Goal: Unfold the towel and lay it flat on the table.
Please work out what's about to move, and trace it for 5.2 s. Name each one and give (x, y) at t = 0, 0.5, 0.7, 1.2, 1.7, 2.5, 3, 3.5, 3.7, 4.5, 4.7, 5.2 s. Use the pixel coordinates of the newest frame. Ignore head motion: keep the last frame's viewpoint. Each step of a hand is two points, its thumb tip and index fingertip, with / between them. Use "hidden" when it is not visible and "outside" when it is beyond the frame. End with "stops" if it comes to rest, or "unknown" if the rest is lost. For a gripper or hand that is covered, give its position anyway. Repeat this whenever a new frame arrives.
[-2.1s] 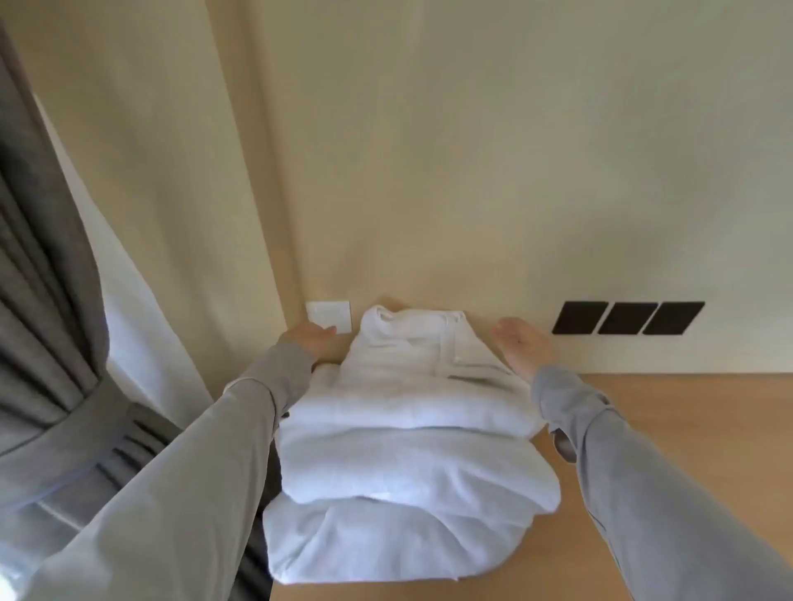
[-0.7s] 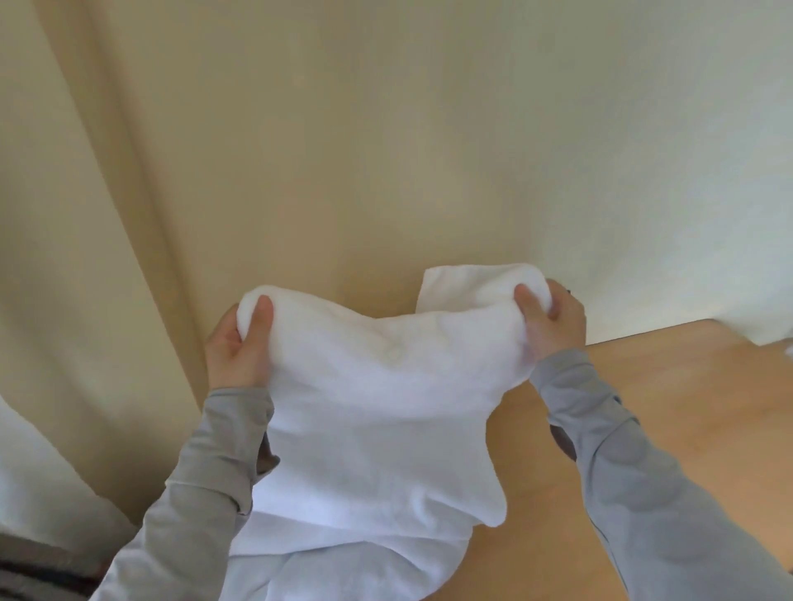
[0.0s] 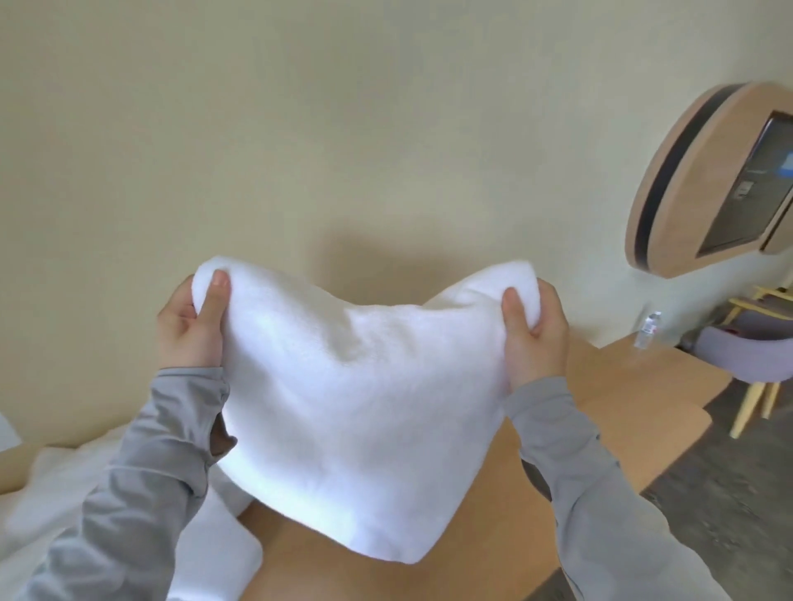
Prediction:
white towel: (365, 403) (448, 402) (441, 431) (446, 450) (451, 455) (470, 406) (483, 416) (487, 409) (487, 409) (479, 405) stops
left hand: (221, 269)/(229, 288) (381, 262)/(375, 268) (414, 326)/(395, 330) (377, 457)/(344, 470) (392, 463)/(362, 500) (369, 440)/(344, 451) (411, 470)/(360, 464) (403, 477)/(355, 472) (377, 501)/(329, 521) (360, 525)/(351, 534) (386, 541)/(382, 546) (391, 492)/(397, 490)
right hand: (510, 289)/(512, 279) (563, 319)/(573, 311) (535, 373)/(548, 365) (537, 386)/(550, 398) (479, 408)/(484, 416) (522, 356)/(524, 346) (514, 423)/(507, 402) (493, 426)/(485, 405) (435, 459)/(419, 437) (404, 464)/(391, 456) (410, 445)/(395, 439) (407, 483)/(388, 470)

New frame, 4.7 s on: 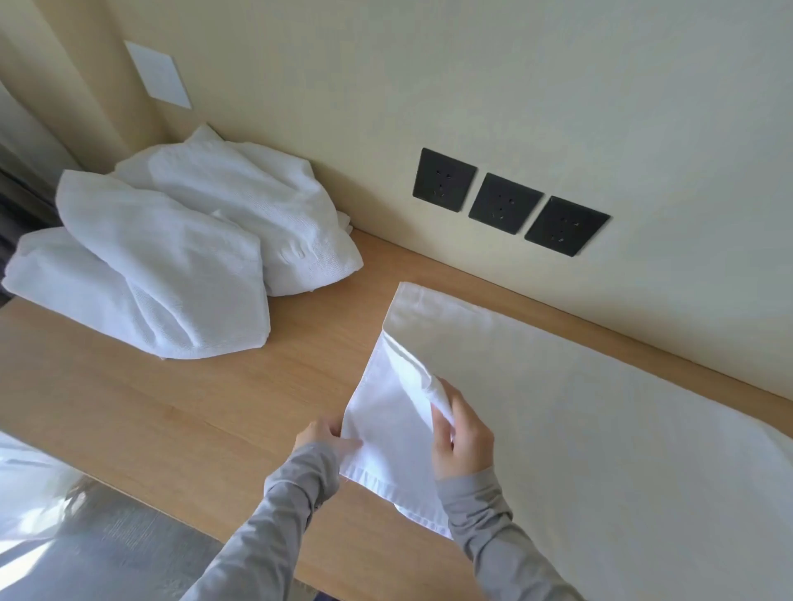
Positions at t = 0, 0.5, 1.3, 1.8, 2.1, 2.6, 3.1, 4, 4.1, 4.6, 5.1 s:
white towel: (582, 473) (576, 472) (590, 483) (601, 478) (603, 476) (609, 475) (606, 475) (519, 434) (518, 429) (511, 420) (499, 396)
left hand: (356, 443)/(351, 441) (379, 420)/(386, 424) (392, 433)/(391, 425) (411, 415)/(412, 415) (409, 420)/(412, 418) (398, 426)/(409, 415) (397, 413)/(403, 410) (396, 429)/(390, 416) (394, 432)/(388, 419) (308, 387)/(311, 368) (243, 248)/(248, 221)
right hand: (440, 402)/(435, 377) (396, 433)/(389, 400) (476, 385)/(468, 376) (435, 426)/(429, 401) (428, 429)/(420, 408) (425, 421)/(415, 395) (415, 427)/(416, 394) (433, 315)/(404, 322) (441, 311)/(410, 315) (469, 272)/(452, 266) (544, 174)/(567, 146)

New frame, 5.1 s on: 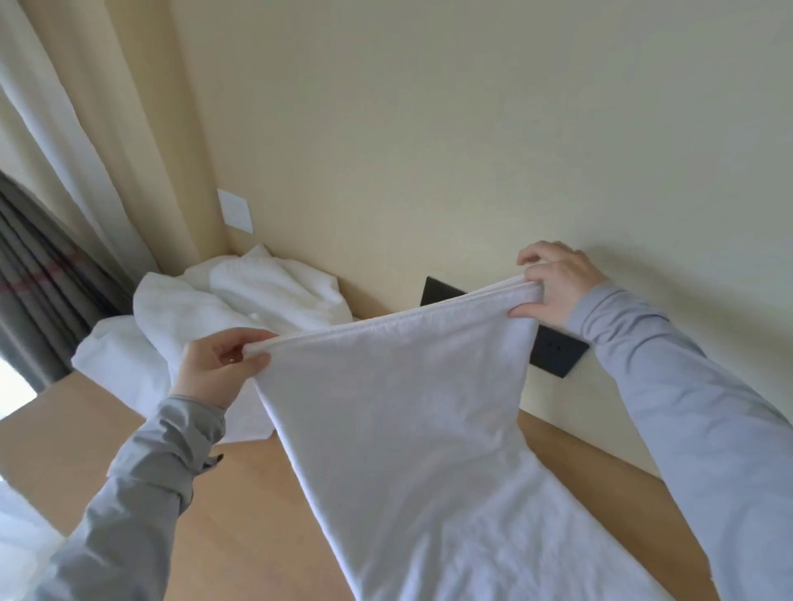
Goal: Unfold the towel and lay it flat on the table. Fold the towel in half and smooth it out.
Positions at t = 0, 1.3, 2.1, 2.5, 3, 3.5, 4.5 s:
white towel: (452, 508) outside outside outside outside outside (452, 592)

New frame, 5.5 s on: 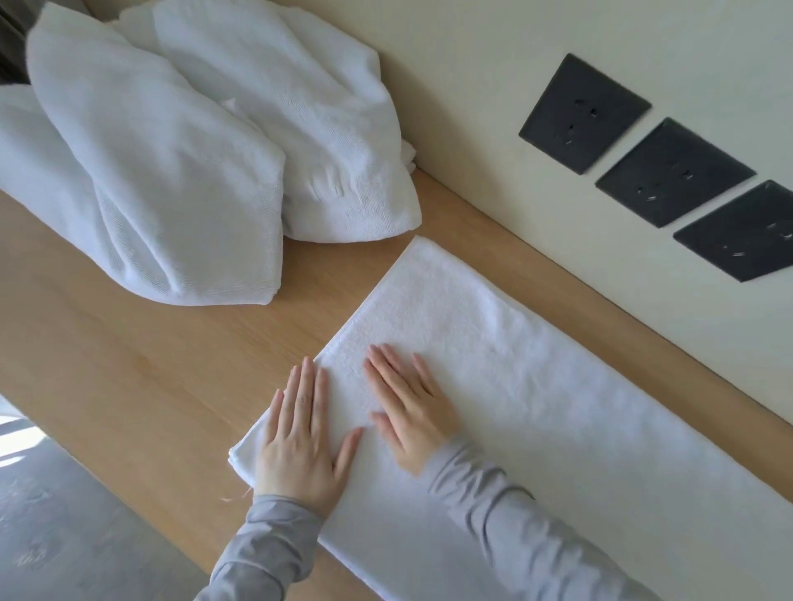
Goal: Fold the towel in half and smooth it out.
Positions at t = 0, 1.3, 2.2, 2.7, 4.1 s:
white towel: (545, 477) (545, 477) (545, 477) (545, 477) (593, 558)
left hand: (356, 417)/(315, 374) (524, 531)/(492, 467) (568, 561)/(534, 488) (579, 573)/(546, 497) outside
right hand: (373, 408)/(368, 360) (573, 519)/(579, 470) (629, 600)/(646, 544) outside outside

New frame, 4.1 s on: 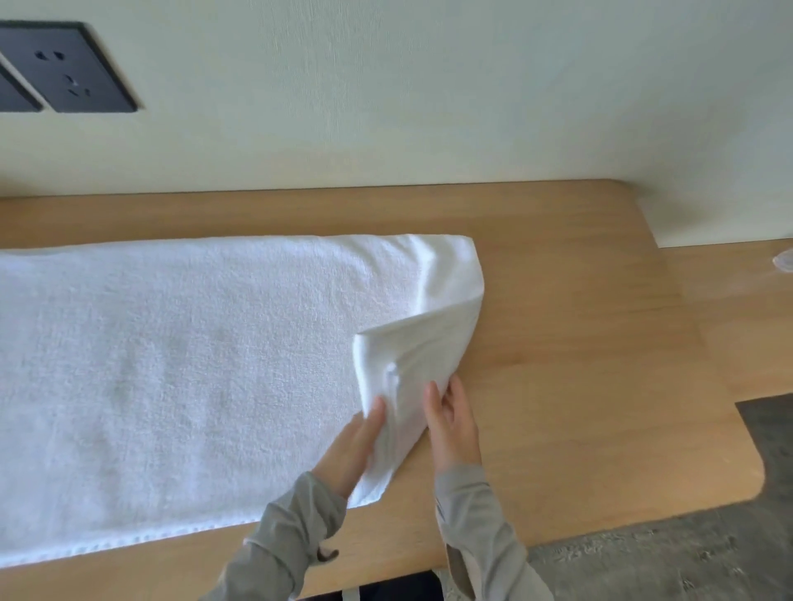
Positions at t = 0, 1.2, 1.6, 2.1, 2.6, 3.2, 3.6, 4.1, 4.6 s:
white towel: (198, 384) (228, 386) (241, 380) (244, 374) stops
left hand: (389, 392)/(406, 405) (409, 395)/(427, 405) (361, 377)/(331, 340) (353, 379)/(327, 344) stops
right hand: (421, 382)/(433, 366) (506, 447)/(515, 463) (519, 466)/(523, 468) (519, 442)/(525, 451) (475, 277)/(487, 273) (446, 233)/(457, 221) (455, 299)/(466, 268) (441, 388)/(450, 352) (349, 310)/(345, 272)

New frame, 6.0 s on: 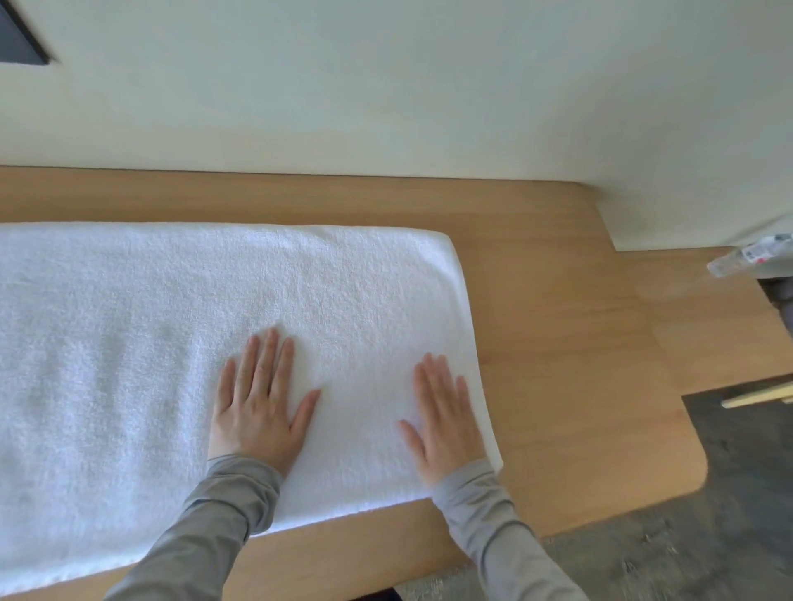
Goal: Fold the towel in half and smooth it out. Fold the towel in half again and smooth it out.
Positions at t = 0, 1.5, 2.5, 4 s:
white towel: (192, 378) (224, 390) (213, 389) outside
left hand: (312, 388)/(283, 342) (402, 454)/(395, 499) (474, 453)/(426, 437) outside
right hand: (401, 408)/(421, 366) (418, 243)/(411, 219) (392, 181)/(391, 181) outside

